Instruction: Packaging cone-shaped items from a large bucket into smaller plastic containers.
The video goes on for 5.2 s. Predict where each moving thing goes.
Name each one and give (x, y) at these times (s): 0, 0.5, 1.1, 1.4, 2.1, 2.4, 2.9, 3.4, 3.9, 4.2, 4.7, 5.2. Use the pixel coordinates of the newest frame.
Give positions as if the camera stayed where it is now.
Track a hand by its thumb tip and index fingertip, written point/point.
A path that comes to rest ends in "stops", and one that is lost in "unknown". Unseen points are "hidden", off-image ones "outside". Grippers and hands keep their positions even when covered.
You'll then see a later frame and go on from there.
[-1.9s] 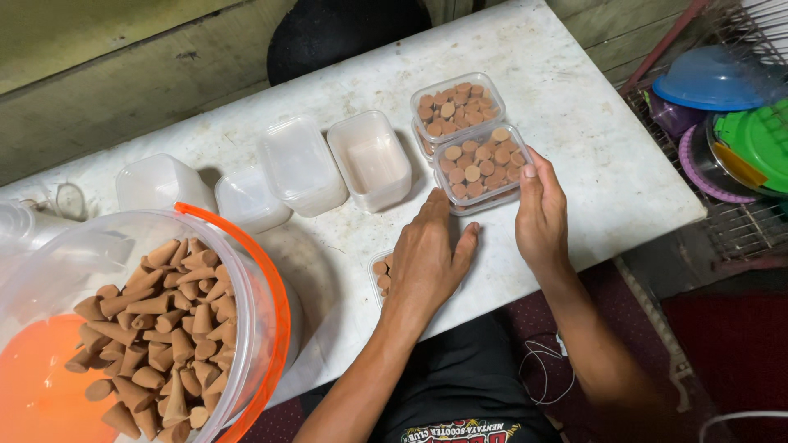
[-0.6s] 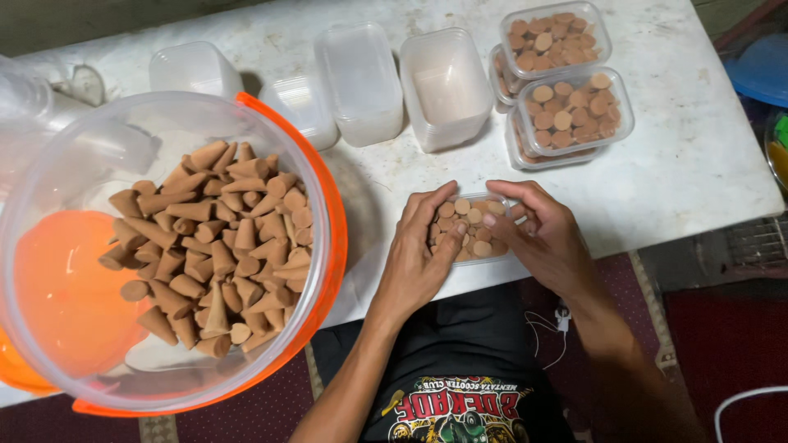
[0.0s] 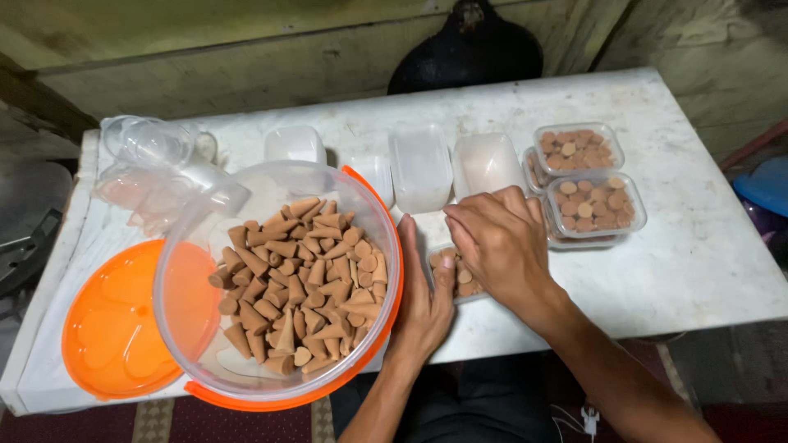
clear container filled with cones: (456, 273) (469, 279) (469, 279) (469, 279) (478, 272) (479, 273) (560, 288) (595, 286) (614, 277) stops
clear rectangular lid: (420, 159) (420, 159) (419, 163) (506, 212) (478, 269) (479, 273) (556, 288) (583, 286) (600, 278) stops
left hand: (447, 261)/(411, 220) (423, 235)/(394, 201) (426, 239)/(397, 203) (442, 266)/(407, 227) (439, 258)/(447, 231) (442, 255)/(459, 240) (530, 275)/(528, 243) (583, 317)/(534, 270) (595, 316)/(557, 259) (598, 319)/(567, 259) (595, 316)/(567, 259) (596, 317)/(573, 269)
right hand: (451, 219)/(445, 215) (432, 195)/(436, 202) (437, 191)/(431, 191) (562, 207)/(565, 208) (516, 257)/(502, 234) (513, 259)/(494, 235) (592, 279)/(590, 256) (629, 280)/(633, 257) (635, 271)/(643, 248) (638, 268)/(647, 247) (641, 268)/(646, 245) (638, 268)/(640, 246)

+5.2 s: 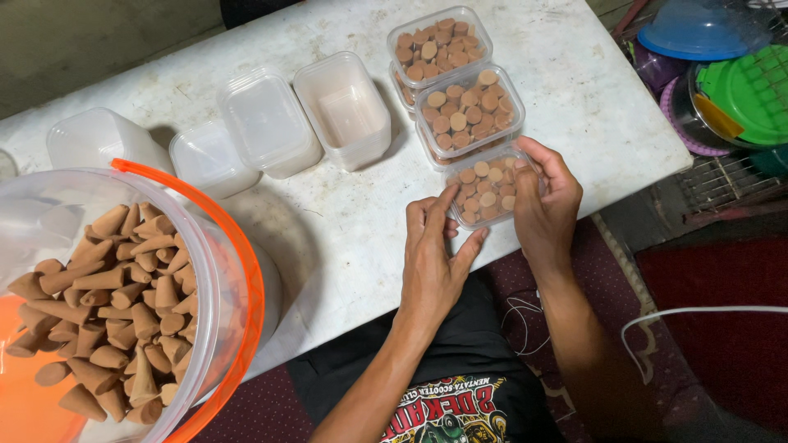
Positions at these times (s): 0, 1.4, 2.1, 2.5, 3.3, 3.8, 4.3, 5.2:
empty clear plastic container: (342, 103) (342, 103) (342, 103) (337, 106) (342, 129) (368, 245) (357, 251) (345, 261)
left hand: (484, 234)/(453, 188) (485, 238)/(454, 186) (318, 209)/(291, 178) (322, 187)/(301, 154) (295, 188)/(290, 152) (334, 266)/(313, 227) (330, 278)/(313, 248) outside
right hand: (517, 168)/(517, 140) (527, 168)/(532, 141) (355, 177)/(340, 160) (345, 151)/(334, 144) (370, 160)/(363, 159) (405, 248)/(391, 264) (399, 239)/(378, 234) (68, 327)/(35, 310)

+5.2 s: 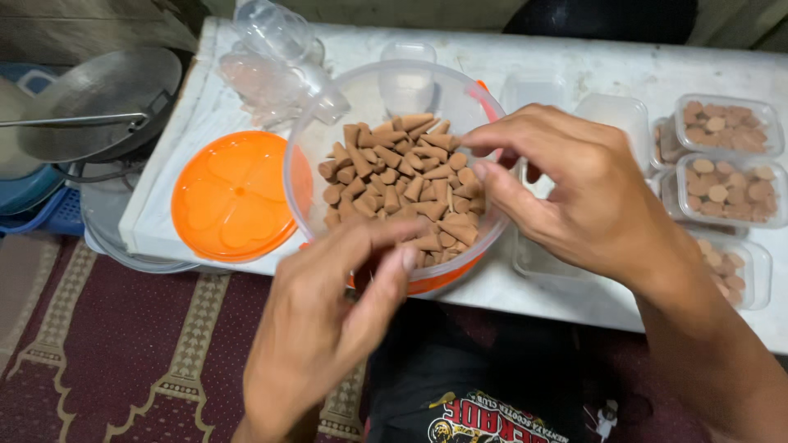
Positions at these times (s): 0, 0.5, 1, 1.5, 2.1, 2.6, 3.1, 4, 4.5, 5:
brown incense cone: hidden hidden hidden (396, 173) (617, 219) (537, 238) (521, 234) hidden hidden hidden
left hand: (408, 258)/(422, 226) (336, 144)/(348, 148) (338, 148)/(346, 147) (372, 171)/(383, 159) (599, 317)/(644, 295) (537, 277)/(534, 208) (539, 274)/(527, 204) (482, 360)/(489, 297) (417, 381)/(435, 343) (399, 225)/(411, 205)
right hand: (475, 165)/(467, 143) (426, 166)/(407, 170) (412, 175)/(409, 178) (400, 186)/(400, 178) (598, 234)/(603, 206) (543, 244)/(536, 243) (531, 247)/(526, 240) (547, 206)/(552, 189) (454, 237)/(477, 244) (432, 199)/(441, 212)

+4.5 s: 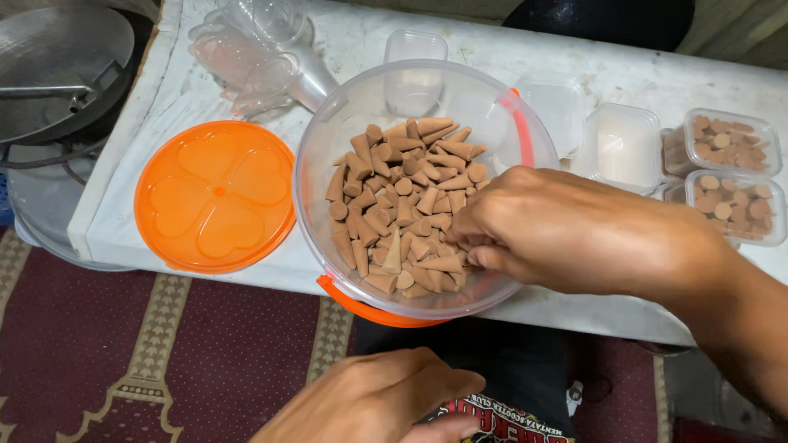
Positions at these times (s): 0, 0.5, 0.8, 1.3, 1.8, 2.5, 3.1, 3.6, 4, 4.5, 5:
empty clear plastic container: (568, 263) (568, 263) (568, 263) (568, 263) (550, 261) (547, 263) (546, 268) (549, 269) (548, 267) (585, 275) (563, 271)
brown incense cone: hidden (464, 221) (554, 222) (551, 238) (549, 246) (547, 242) (542, 251) stops
left hand: (470, 431)/(477, 380) (451, 257)/(459, 231) (533, 252)/(530, 211) (597, 335)/(611, 276) (526, 257)/(539, 216) (527, 257)/(541, 237) (525, 262)/(532, 244) (530, 256)/(535, 244) (528, 263)/(535, 239) (564, 312)/(573, 234) (534, 309)/(550, 238)
right hand: (485, 256)/(513, 266) (474, 220)/(479, 233) (574, 219)/(556, 206) (589, 264)/(574, 258) (556, 245)/(553, 251) (558, 249)/(556, 247) (559, 253)/(558, 226) (558, 254)/(556, 227) (558, 257)/(555, 226) (595, 253)/(590, 246) (555, 274)/(564, 279)

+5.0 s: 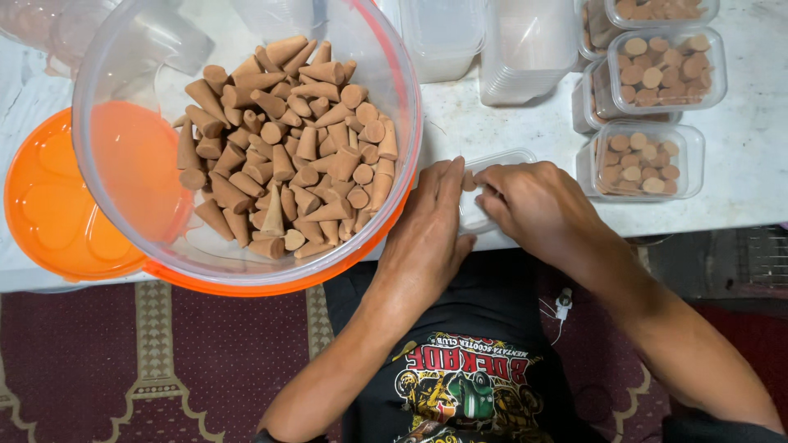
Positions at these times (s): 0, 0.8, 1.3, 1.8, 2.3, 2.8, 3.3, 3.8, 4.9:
brown incense cone: hidden hidden hidden (437, 130) (499, 177) (488, 170) stops
left hand: (464, 242)/(461, 161) (348, 350)/(337, 307) (230, 172)/(249, 173) (333, 160)/(327, 131) (497, 231)/(494, 170) (468, 193)/(474, 150) (466, 190)/(479, 152) (485, 191)/(476, 130) (99, 140)/(99, 102)
right hand: (487, 199)/(498, 202) (374, 161)/(374, 144) (368, 153)/(366, 163) (427, 151)/(421, 117) (505, 184)/(506, 181) (503, 167)/(507, 179) (502, 166)/(502, 176) (516, 170)/(520, 174) (227, 218)/(212, 241)

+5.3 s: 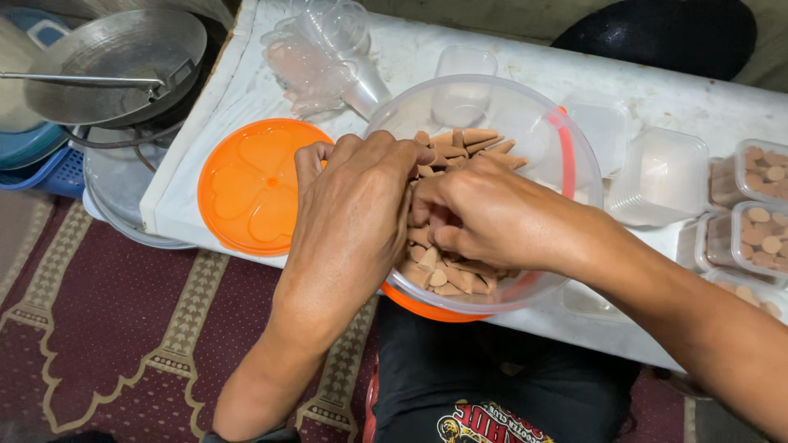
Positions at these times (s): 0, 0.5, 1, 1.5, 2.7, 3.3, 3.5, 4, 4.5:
empty clear plastic container: (591, 302) (591, 302) (591, 302) (599, 294) (580, 304) (577, 321) (575, 320) (576, 315) (577, 311)
brown incense cone: (420, 235) (450, 219) (713, 270) (622, 284) (607, 278) (610, 289) (607, 289) (604, 287) (601, 285)
left hand: (402, 198)/(425, 165) (425, 194)/(446, 181) (671, 275)/(707, 244) (591, 288)/(630, 249) (580, 280)/(590, 264) (586, 287)/(594, 265) (587, 284)/(591, 269) (591, 286)/(593, 273) (593, 306)/(600, 263)
right hand: (446, 230)/(442, 235) (477, 229)/(493, 225) (714, 288)/(713, 261) (629, 291)/(620, 281) (617, 280)/(631, 271) (618, 282)/(625, 275) (613, 286)/(625, 281) (618, 291)/(620, 285) (620, 292)/(612, 268)

